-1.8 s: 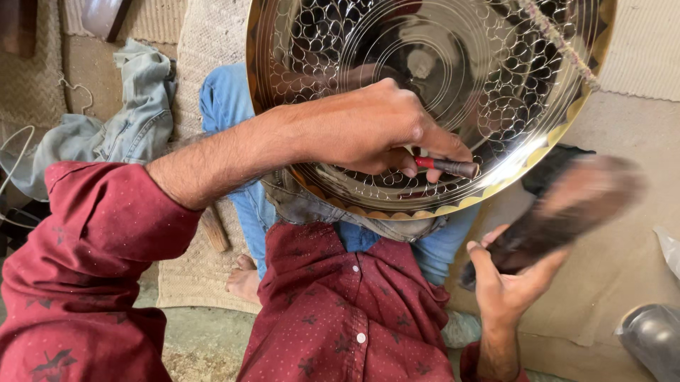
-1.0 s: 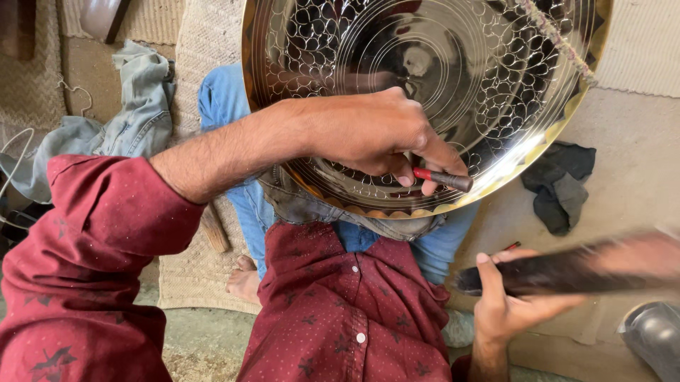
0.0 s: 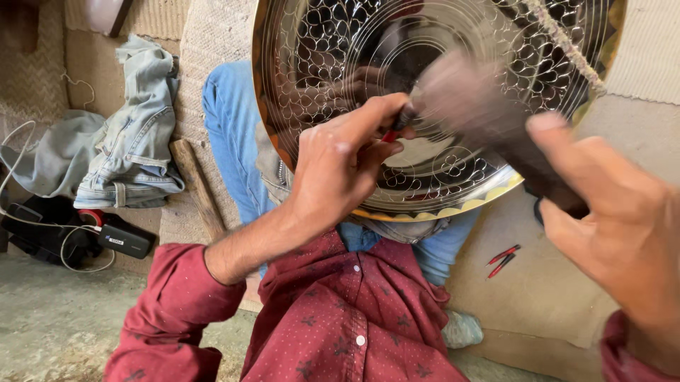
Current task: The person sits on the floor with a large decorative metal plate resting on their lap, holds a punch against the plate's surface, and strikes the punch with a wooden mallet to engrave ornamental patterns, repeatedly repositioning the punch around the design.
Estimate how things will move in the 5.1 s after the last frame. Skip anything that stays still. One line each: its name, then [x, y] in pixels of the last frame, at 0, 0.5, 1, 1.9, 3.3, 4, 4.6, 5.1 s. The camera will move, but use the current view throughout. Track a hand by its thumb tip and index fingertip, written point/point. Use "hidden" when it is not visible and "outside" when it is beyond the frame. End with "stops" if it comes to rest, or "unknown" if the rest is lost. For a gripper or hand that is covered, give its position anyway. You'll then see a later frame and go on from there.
dark wooden mallet: [499, 129] [509, 117] [630, 215] [476, 241] [533, 209] [504, 218] [493, 150] [481, 131]
metal punch with red band: [398, 123] [390, 119] [425, 141] [431, 207] [434, 175] [414, 142] [395, 141] [362, 135]
left hand: [382, 140]/[406, 97] [394, 144]/[389, 100] [405, 155]/[445, 115] [395, 195]/[462, 211] [398, 182]/[462, 159] [404, 159]/[434, 117] [381, 151]/[409, 117] [378, 146]/[365, 115]
right hand: [548, 198]/[568, 118] [557, 193]/[563, 109] [550, 208]/[625, 165] [447, 249]/[510, 253] [478, 247]/[555, 202] [474, 244]/[532, 223] [534, 212]/[544, 133] [554, 189]/[550, 108]

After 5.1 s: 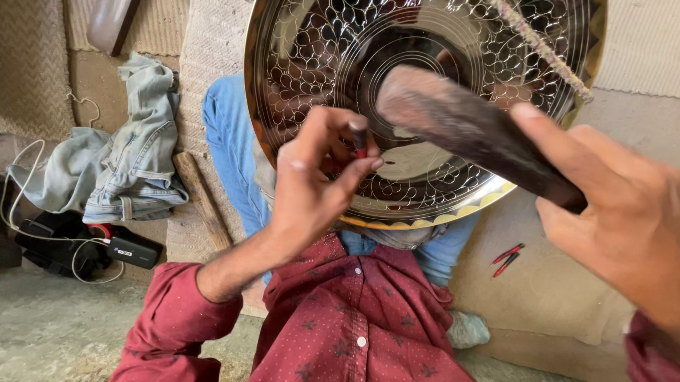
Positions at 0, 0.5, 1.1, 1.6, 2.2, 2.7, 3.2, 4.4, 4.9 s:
dark wooden mallet: [478, 134] [529, 230] [542, 264] [485, 185] [476, 148] [616, 209] [479, 221] [516, 269] [500, 244]
metal punch with red band: [359, 142] [410, 165] [419, 195] [398, 156] [372, 144] [406, 160] [423, 194] [417, 218] [414, 202]
left hand: [376, 152]/[362, 123] [400, 182]/[433, 140] [399, 203]/[458, 185] [387, 166]/[415, 131] [374, 165]/[365, 120] [392, 179]/[416, 138] [402, 206]/[448, 176] [394, 223]/[446, 223] [391, 212]/[440, 195]
right hand: [553, 189]/[544, 110] [453, 248]/[495, 233] [461, 269]/[522, 268] [514, 233]/[537, 178] [544, 210]/[518, 132] [539, 232]/[576, 216] [471, 264]/[516, 227] [453, 272]/[529, 273] [453, 269]/[510, 249]

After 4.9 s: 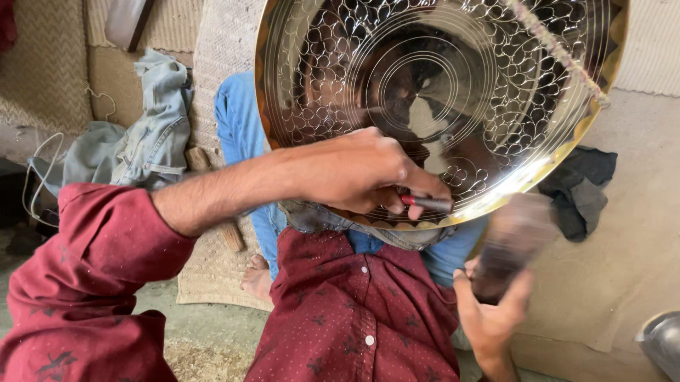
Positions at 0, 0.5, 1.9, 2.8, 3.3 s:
dark wooden mallet: [510, 246] [485, 187] [488, 220] [505, 221] [605, 98]
metal punch with red band: [423, 202] [411, 167] [421, 185] [374, 142] [345, 147]
left hand: [399, 212]/[450, 196] [390, 183]/[422, 147] [396, 196]/[441, 163] [376, 150]/[380, 114] [358, 166]/[336, 124]
right hand: [461, 271]/[520, 252] [516, 242]/[543, 183] [489, 267]/[538, 227] [481, 257]/[537, 236] [541, 193]/[584, 137]

